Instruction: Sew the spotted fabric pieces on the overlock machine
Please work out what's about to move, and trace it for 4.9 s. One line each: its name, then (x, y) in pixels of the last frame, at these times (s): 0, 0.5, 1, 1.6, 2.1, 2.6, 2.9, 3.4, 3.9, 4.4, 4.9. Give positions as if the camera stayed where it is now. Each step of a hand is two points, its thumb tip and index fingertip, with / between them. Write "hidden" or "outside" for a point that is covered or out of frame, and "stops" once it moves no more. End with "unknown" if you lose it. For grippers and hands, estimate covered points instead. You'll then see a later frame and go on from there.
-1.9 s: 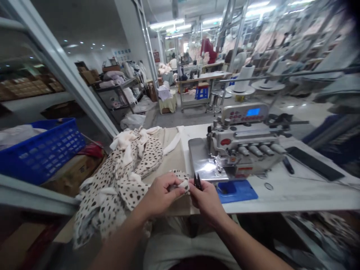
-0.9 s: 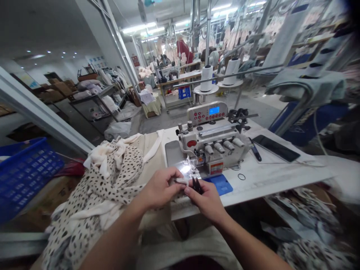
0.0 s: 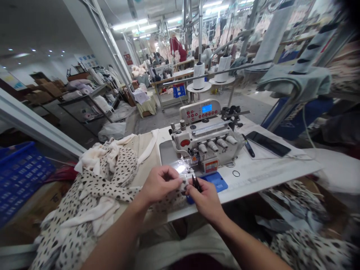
black thread snips: (196, 183) (197, 184) (201, 184) hidden hidden hidden hidden hidden (206, 191) (198, 192) (221, 192)
spotted fabric garment piece: (166, 201) (165, 195) (156, 190) (152, 189) (150, 188) (150, 188) (152, 187) (147, 184) (141, 187) (139, 199) (142, 205)
left hand: (182, 180)/(177, 181) (183, 178)/(180, 177) (188, 187)/(193, 179) (189, 187)/(193, 181) (189, 187)/(193, 181) (187, 188)/(191, 177) (191, 187)/(190, 173) (182, 184)/(184, 174) (171, 170)/(174, 161) (182, 187)/(185, 185) (181, 190)/(189, 185)
right hand: (188, 186)/(186, 191) (185, 183)/(188, 192) (191, 180)/(192, 189) (202, 173)/(207, 183) (199, 173)/(205, 181) (198, 171)/(201, 177) (197, 169)/(201, 176) (208, 183)/(202, 186) (201, 191)/(199, 186) (187, 195)/(188, 196) (208, 192)/(210, 192)

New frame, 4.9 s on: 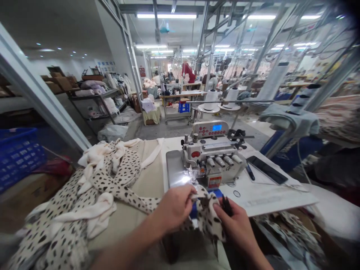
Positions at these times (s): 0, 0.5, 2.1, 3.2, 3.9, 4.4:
black thread snips: (226, 206) (174, 211) (181, 219) (252, 173) (220, 206) (217, 208)
spotted fabric garment piece: (155, 204) (135, 213) (145, 216) stops
spotted fabric strip: hidden hidden (59, 107) (212, 189) (199, 218) (205, 221)
left hand: (187, 199)/(195, 194) (109, 215)/(117, 216) (46, 71)/(10, 36) (196, 229)/(179, 185) (214, 251)/(217, 231) (187, 229)/(192, 227)
right hand: (213, 204)/(214, 205) (176, 216)/(171, 214) (180, 218)/(174, 215) (244, 174)/(245, 181) (207, 209)/(203, 201) (208, 215)/(206, 210)

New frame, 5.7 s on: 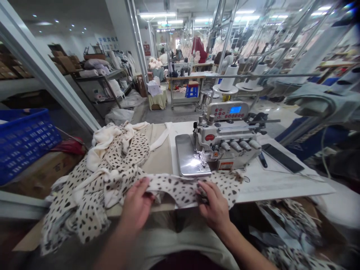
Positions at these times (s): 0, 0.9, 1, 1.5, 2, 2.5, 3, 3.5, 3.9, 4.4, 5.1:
black thread snips: (202, 197) (203, 187) (204, 185) (208, 183) (206, 181) (210, 180) (211, 180) (217, 179) (225, 175) hidden hidden
spotted fabric strip: (180, 189) (190, 179) (192, 180) (179, 188) (181, 189) (184, 187) (188, 188) (204, 173) (213, 181) (210, 182) (209, 181)
left hand: (150, 179)/(149, 180) (187, 182)/(192, 181) (188, 181)/(190, 173) (193, 178)/(191, 176) (197, 174)/(193, 175) (197, 172)/(192, 173) (203, 176)/(203, 173) (206, 176)/(211, 173) (204, 176)/(209, 173) (204, 177)/(209, 174) (202, 177)/(209, 170)
right hand: (202, 194)/(197, 181) (191, 183)/(191, 180) (192, 182)/(191, 182) (196, 180)/(200, 183) (193, 180)/(201, 187) (198, 177)/(202, 185) (202, 180)/(204, 186) (206, 172)/(205, 179) (228, 169)/(222, 185) (217, 168)/(221, 178) (216, 166)/(219, 175)

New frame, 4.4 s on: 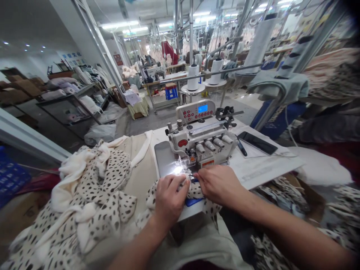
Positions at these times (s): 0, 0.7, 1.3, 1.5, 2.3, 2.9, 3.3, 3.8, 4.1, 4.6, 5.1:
black thread snips: hidden hidden hidden hidden hidden (219, 190) (216, 184) (217, 203) (218, 243) (203, 196) (197, 200)
spotted fabric strip: (193, 191) (192, 190) (192, 189) (193, 189) (165, 182) (176, 201) (188, 207) (167, 180) (178, 192) (180, 199) (183, 209)
left hand: (186, 187)/(191, 182) (185, 187)/(190, 178) (188, 186)/(183, 169) (181, 184)/(184, 178) (160, 175)/(154, 167) (203, 207)/(211, 201) (184, 200)/(182, 185) (142, 151)/(140, 144) (162, 149)/(163, 145) (173, 185)/(174, 177) (166, 172)/(166, 169)
right hand: (197, 174)/(204, 183) (196, 172)/(202, 180) (197, 170)/(201, 177) (207, 180)/(211, 190) (184, 196)/(186, 206) (206, 183)/(205, 177) (202, 187)/(205, 190) (206, 204)/(206, 206) (208, 255)/(206, 244) (193, 198)/(191, 192) (187, 211)/(191, 205)

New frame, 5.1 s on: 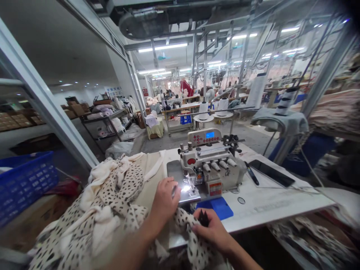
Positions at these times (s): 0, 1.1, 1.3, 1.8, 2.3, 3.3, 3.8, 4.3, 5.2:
black thread snips: (203, 218) (204, 215) (200, 210) (198, 210) (197, 210) (207, 207) stops
spotted fabric strip: (188, 225) (186, 208) (189, 213) (181, 204) (185, 212) (190, 190) (188, 187) (188, 186) (184, 185)
left hand: (176, 186)/(177, 183) (180, 180)/(181, 176) (184, 191)/(184, 186) (169, 175)/(174, 174) (182, 203)/(184, 199) (197, 210)/(201, 201) stops
right hand: (192, 226)/(197, 224) (193, 222)/(198, 222) (190, 215)/(189, 214) (188, 210)/(186, 213) (187, 214)/(185, 214) (198, 204)/(194, 209) stops

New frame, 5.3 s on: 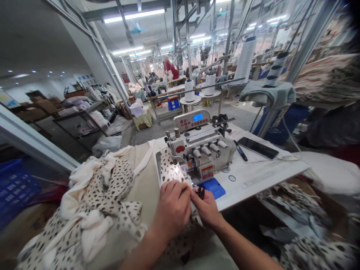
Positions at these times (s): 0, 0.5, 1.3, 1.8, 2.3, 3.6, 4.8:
spotted fabric garment piece: (130, 217) (130, 217) (130, 217) (130, 217) (130, 217) (132, 211) (132, 235)
spotted fabric strip: (174, 175) (186, 220) (183, 209) (182, 200) (179, 196) (180, 177) (181, 184)
left hand: (189, 199)/(193, 189) (185, 194)/(191, 189) (181, 182)/(185, 177) (178, 180)/(181, 178) (183, 190)/(188, 188) (185, 190)/(190, 184) (186, 225)/(194, 220)
right hand: (190, 192)/(188, 196) (188, 196)/(186, 194) (185, 196)/(183, 197) (183, 195)/(183, 199) (182, 195)/(185, 201) (188, 192)/(188, 195) (187, 200)/(186, 201)

